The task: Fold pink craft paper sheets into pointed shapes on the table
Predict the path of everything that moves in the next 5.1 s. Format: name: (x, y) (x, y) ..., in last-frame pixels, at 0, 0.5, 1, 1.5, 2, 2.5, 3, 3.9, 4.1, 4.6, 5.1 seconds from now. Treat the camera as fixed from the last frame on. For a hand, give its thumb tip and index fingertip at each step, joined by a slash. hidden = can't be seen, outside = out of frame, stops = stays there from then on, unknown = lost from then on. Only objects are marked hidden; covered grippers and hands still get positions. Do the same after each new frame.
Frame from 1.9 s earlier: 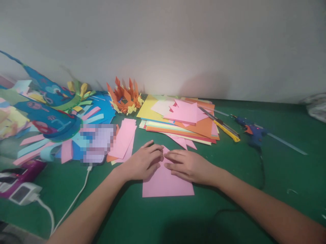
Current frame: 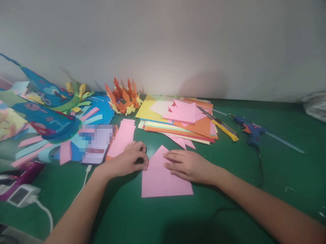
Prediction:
left hand: (149, 167)/(147, 168) (157, 151)/(156, 154) (158, 156)/(161, 159) (160, 158)/(164, 159) (158, 160)/(167, 159) (157, 160)/(166, 159) (159, 159)/(165, 157) (158, 159)/(165, 159) (160, 159)/(164, 159) (160, 156)/(165, 152) (160, 157)/(164, 153)
right hand: (172, 171)/(165, 166) (171, 171)/(165, 166) (171, 161)/(167, 156) (177, 148)/(172, 141) (175, 149)/(173, 148) (176, 158)/(171, 159) (178, 157)/(172, 160) stops

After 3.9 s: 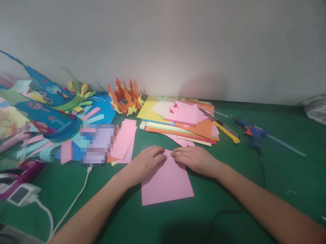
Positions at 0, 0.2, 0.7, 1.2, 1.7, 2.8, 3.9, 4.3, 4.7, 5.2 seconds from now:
left hand: (160, 160)/(166, 160) (161, 160)/(166, 160) (161, 157)/(166, 153) (161, 158)/(166, 154) (160, 161)/(169, 156) (158, 161)/(168, 156) (156, 159)/(162, 153) (163, 170)/(164, 154) (155, 156)/(158, 153) (148, 152)/(149, 148)
right hand: (180, 159)/(174, 161) (179, 159)/(174, 162) (179, 158)/(174, 162) (179, 158)/(175, 163) (179, 159)/(175, 163) (178, 153)/(177, 153) (171, 168)/(168, 159) (173, 164)/(171, 164) (173, 169)/(172, 170) (172, 167)/(172, 167)

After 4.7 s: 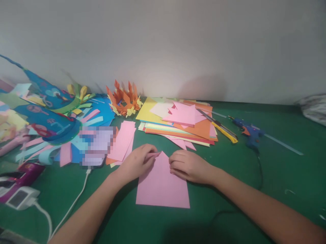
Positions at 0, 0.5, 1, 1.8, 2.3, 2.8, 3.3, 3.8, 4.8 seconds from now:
left hand: (153, 157)/(157, 154) (147, 153)/(147, 150) (147, 154)/(147, 155) (149, 161)/(149, 167) (149, 158)/(150, 159) (148, 161)/(151, 165) (149, 161)/(150, 166) (150, 160)/(150, 167) (144, 159)/(149, 165)
right hand: (171, 169)/(171, 171) (170, 168)/(170, 168) (170, 169)/(168, 165) (170, 168)/(167, 166) (170, 168)/(166, 165) (170, 169)/(167, 166) (170, 169)/(160, 159) (170, 169)/(164, 165) (170, 169)/(160, 159)

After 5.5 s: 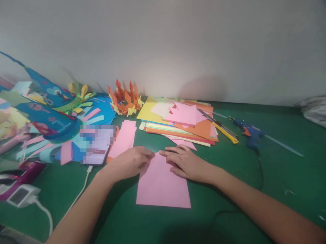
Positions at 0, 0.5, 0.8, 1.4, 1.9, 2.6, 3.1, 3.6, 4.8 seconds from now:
pink paper sheet with folded corners: (163, 180) (163, 181) (163, 180) (163, 180) (163, 181) (163, 181) (163, 180) (167, 181) (172, 154)
left hand: (148, 162)/(151, 168) (149, 158)/(158, 157) (148, 158)/(154, 162) (143, 158)/(144, 164) (148, 157)/(161, 153) (154, 157)/(154, 159) (157, 162)/(163, 164) (160, 171)/(163, 158) (169, 167)/(165, 157)
right hand: (171, 169)/(166, 164) (171, 169)/(167, 165) (171, 169)/(166, 165) (171, 168)/(169, 165) (171, 168)/(169, 163) (171, 167)/(169, 163) (172, 166)/(168, 160) (172, 164)/(170, 158) (182, 174)/(175, 168)

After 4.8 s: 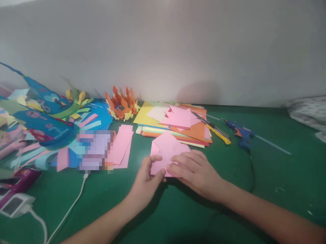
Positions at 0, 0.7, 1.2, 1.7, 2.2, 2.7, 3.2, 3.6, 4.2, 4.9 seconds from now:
pink paper sheet with folded corners: (168, 156) (167, 172) (166, 175) (166, 178) (166, 180) (167, 181) (167, 183) (167, 185) (169, 184) (166, 186)
left hand: (165, 169)/(162, 160) (171, 193)/(174, 192) (171, 191)/(180, 187) (172, 192)/(182, 189) (179, 198)/(182, 194) (179, 199)/(182, 196) (179, 201)/(182, 195) (179, 202)/(182, 195) (176, 201)/(174, 176) (175, 202)/(169, 171)
right hand: (177, 175)/(171, 170) (184, 181)/(176, 178) (200, 178)/(185, 177) (186, 169)/(180, 161) (181, 169)/(180, 156) (180, 170)/(180, 158) (180, 172)/(179, 161) (182, 172)/(174, 164) (184, 165)/(182, 154) (179, 179)/(173, 180)

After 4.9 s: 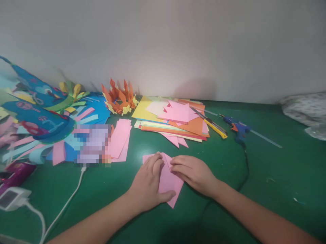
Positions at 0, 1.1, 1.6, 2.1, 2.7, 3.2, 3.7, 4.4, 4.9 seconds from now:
left hand: (172, 192)/(166, 163) (173, 188)/(167, 157) (174, 187)/(167, 156) (174, 188)/(167, 156) (173, 188)/(169, 160) stops

